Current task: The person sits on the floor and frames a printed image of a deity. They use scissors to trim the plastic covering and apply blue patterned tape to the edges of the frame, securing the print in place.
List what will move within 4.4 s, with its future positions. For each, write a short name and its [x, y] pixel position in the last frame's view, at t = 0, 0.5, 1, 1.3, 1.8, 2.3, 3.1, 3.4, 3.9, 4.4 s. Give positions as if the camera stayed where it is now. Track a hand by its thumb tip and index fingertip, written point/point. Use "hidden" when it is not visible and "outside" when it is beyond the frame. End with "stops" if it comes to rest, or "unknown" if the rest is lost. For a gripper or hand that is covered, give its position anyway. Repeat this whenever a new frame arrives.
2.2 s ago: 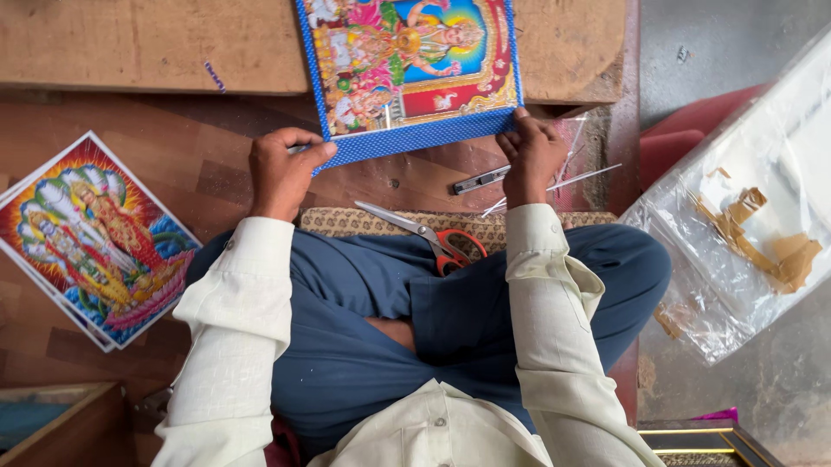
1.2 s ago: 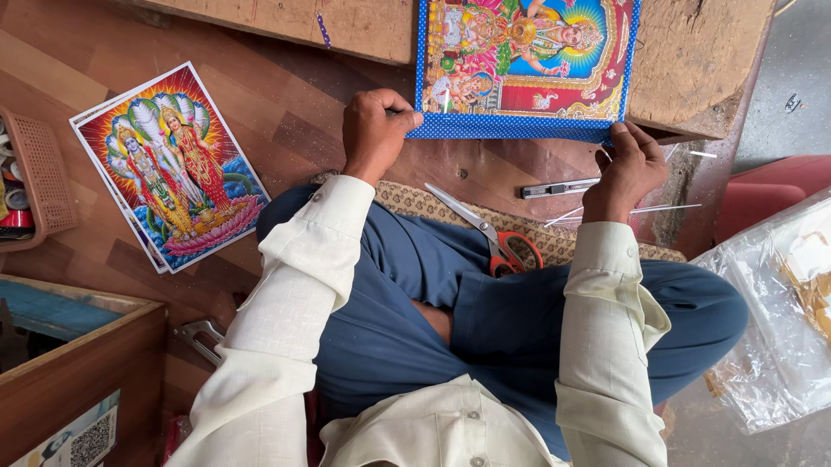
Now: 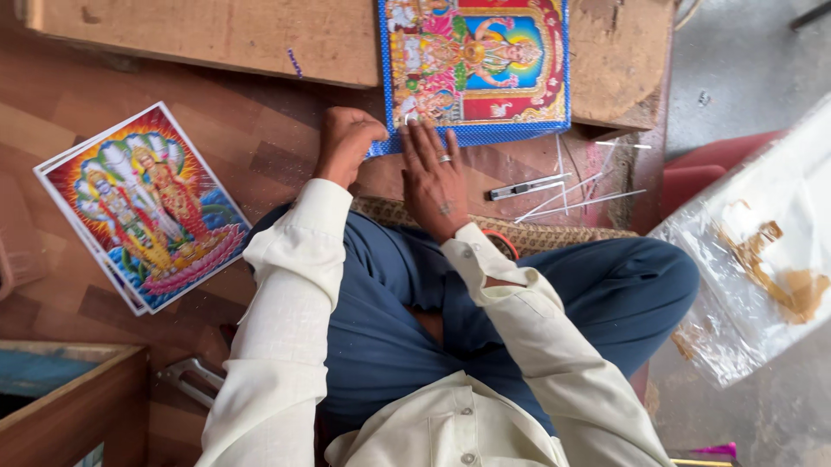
framed deity picture with blue border: [475, 62] [475, 56] [485, 60] [485, 60] [485, 60] [485, 60] [485, 60] [486, 59] [529, 78] [480, 147]
orange-handled scissors: [497, 240] [497, 240] [464, 237] [462, 233] [430, 250] [418, 215] [463, 233] stops
roll of blue patterned tape: [371, 150] [373, 149] [389, 153] [394, 155] [394, 157] [394, 155] [335, 54] [320, 44] [320, 51] [320, 51]
left hand: [383, 131]/[384, 133] [384, 130]/[382, 134] [401, 132]/[400, 135] [408, 133]/[404, 138] [404, 132]/[399, 142] [401, 132]/[399, 142] [349, 63]/[308, 3] [345, 39]/outside [401, 81]/[368, 39] [419, 133]/[397, 104]
right hand: [415, 171]/[412, 130] [559, 134]/[570, 109] [484, 267]/[486, 253] [480, 254]/[495, 239] [440, 258]/[424, 257] [417, 224]/[407, 214] [481, 257]/[477, 227] [506, 136]/[485, 129] [536, 130]/[544, 117] [531, 152]/[518, 133]

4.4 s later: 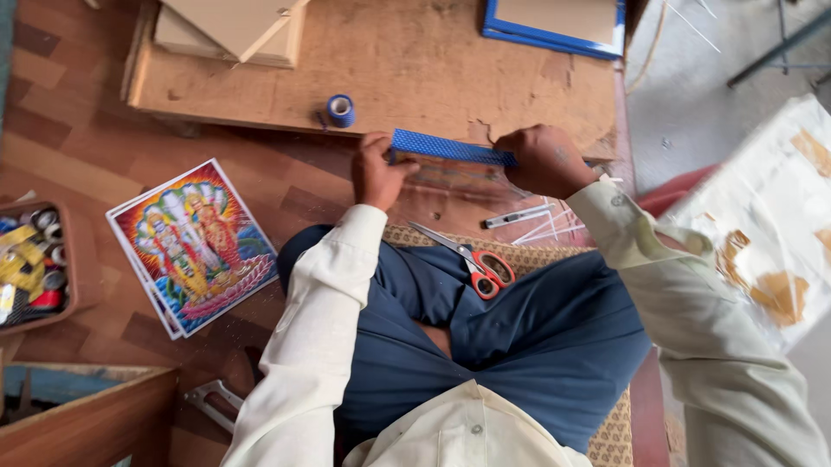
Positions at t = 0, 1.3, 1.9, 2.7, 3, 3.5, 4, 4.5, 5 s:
framed deity picture with blue border: [467, 169] [476, 172] [469, 167] [482, 168] [483, 168] [481, 171] [478, 165] [470, 130] [464, 123]
left hand: [419, 163]/[401, 141] [404, 136]/[399, 151] [403, 135]/[401, 150] [471, 173]/[477, 158] [471, 162]/[475, 161] [425, 149]/[420, 141] [404, 131]/[398, 122] [395, 50]/[388, 53] [355, 118]/[339, 99]
right hand: [507, 169]/[496, 155] [563, 167]/[562, 174] [478, 156]/[495, 162] [481, 150]/[491, 155] [494, 149]/[499, 147] [539, 168]/[544, 160] [526, 172]/[549, 153] [547, 168]/[532, 173] [530, 161]/[518, 170]

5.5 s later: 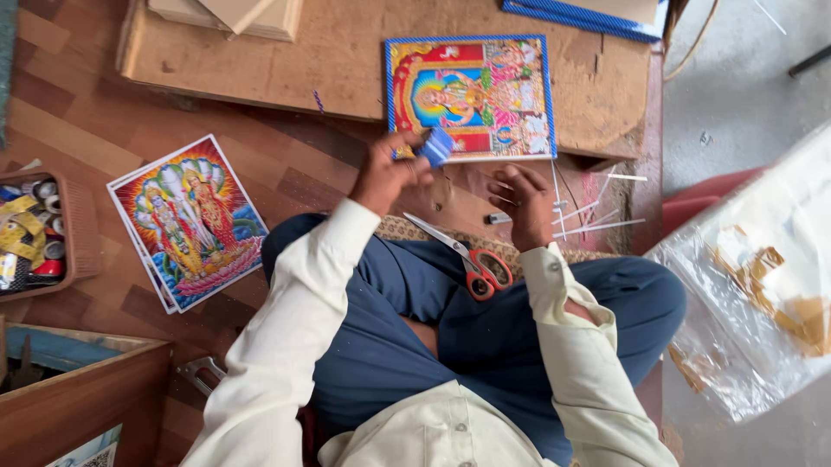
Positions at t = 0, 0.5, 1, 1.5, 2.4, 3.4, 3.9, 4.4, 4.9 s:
roll of blue patterned tape: [435, 147] [463, 189] [461, 194] [374, 171] [374, 173] [377, 177] [378, 178] [381, 181] [384, 182]
left hand: [423, 157]/[424, 138] [456, 203]/[456, 189] [467, 206]/[448, 206] [394, 177]/[365, 181] [397, 170]/[386, 165] [395, 163]/[387, 163] [392, 163]/[389, 164] [400, 164]/[397, 165] [401, 165]/[400, 166]
right hand: [513, 169]/[502, 164] [479, 193]/[476, 184] [487, 183]/[487, 189] [556, 155]/[555, 165] [559, 154]/[557, 164] [556, 155]/[557, 166] [556, 154]/[556, 150] [427, 155]/[437, 156] [561, 135]/[584, 146]

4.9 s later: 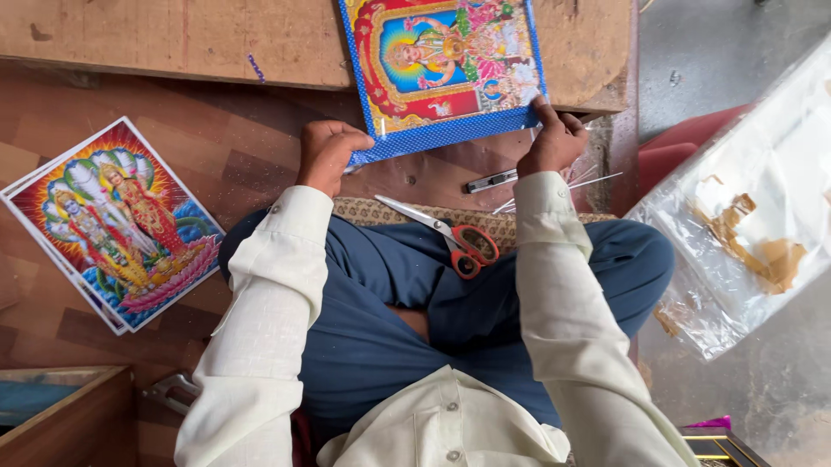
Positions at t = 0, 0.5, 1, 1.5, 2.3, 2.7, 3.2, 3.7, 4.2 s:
framed deity picture with blue border: [443, 60] [444, 56] [444, 56] [444, 56] [444, 56] [449, 55] [505, 60] [448, 136] [456, 131]
orange-handled scissors: [444, 230] [443, 231] [440, 242] [393, 213] [452, 229] stops
roll of blue patterned tape: [351, 163] [359, 160] [371, 157] [370, 156] [311, 72] [273, 41] [270, 52] stops
left hand: [368, 141]/[367, 142] [369, 134]/[368, 138] [377, 131]/[377, 136] [372, 131]/[372, 142] [321, 69]/[291, 31] [305, 45]/outside [378, 88]/[329, 33] [381, 116]/[367, 99] [366, 88]/[368, 88]
right hand: [544, 92]/[567, 103] [467, 217]/[467, 210] [442, 247]/[438, 259] [387, 226]/[384, 213] [460, 253]/[454, 230] [470, 117]/[458, 114] [509, 133]/[516, 116] [480, 137]/[481, 110] [559, 129]/[553, 122]

